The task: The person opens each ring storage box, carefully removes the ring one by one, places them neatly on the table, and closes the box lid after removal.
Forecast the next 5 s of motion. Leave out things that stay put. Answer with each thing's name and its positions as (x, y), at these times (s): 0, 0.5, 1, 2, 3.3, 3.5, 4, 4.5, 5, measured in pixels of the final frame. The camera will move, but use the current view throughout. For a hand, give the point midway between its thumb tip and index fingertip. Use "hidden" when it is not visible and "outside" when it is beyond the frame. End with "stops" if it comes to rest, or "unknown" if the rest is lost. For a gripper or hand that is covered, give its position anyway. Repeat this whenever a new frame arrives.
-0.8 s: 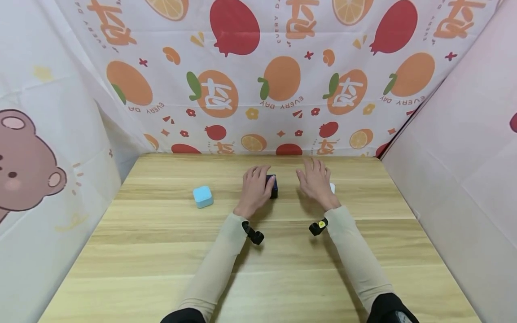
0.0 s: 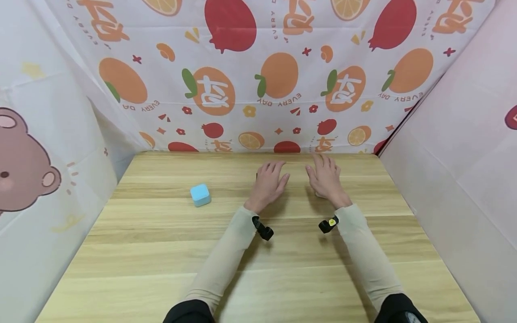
left hand: (274, 168) (283, 172) (291, 176) (299, 180) (307, 185) stops
right hand: (297, 159) (305, 161) (310, 163) (312, 167) (316, 178) (315, 179) (315, 181) stops

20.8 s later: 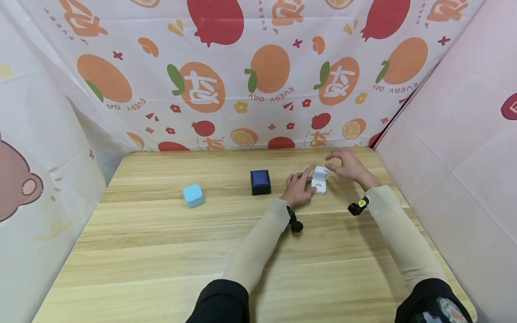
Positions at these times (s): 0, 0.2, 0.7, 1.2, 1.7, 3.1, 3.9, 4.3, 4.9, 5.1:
right hand: (314, 162) (313, 165) (313, 171) (314, 177) (312, 181) (310, 184) stops

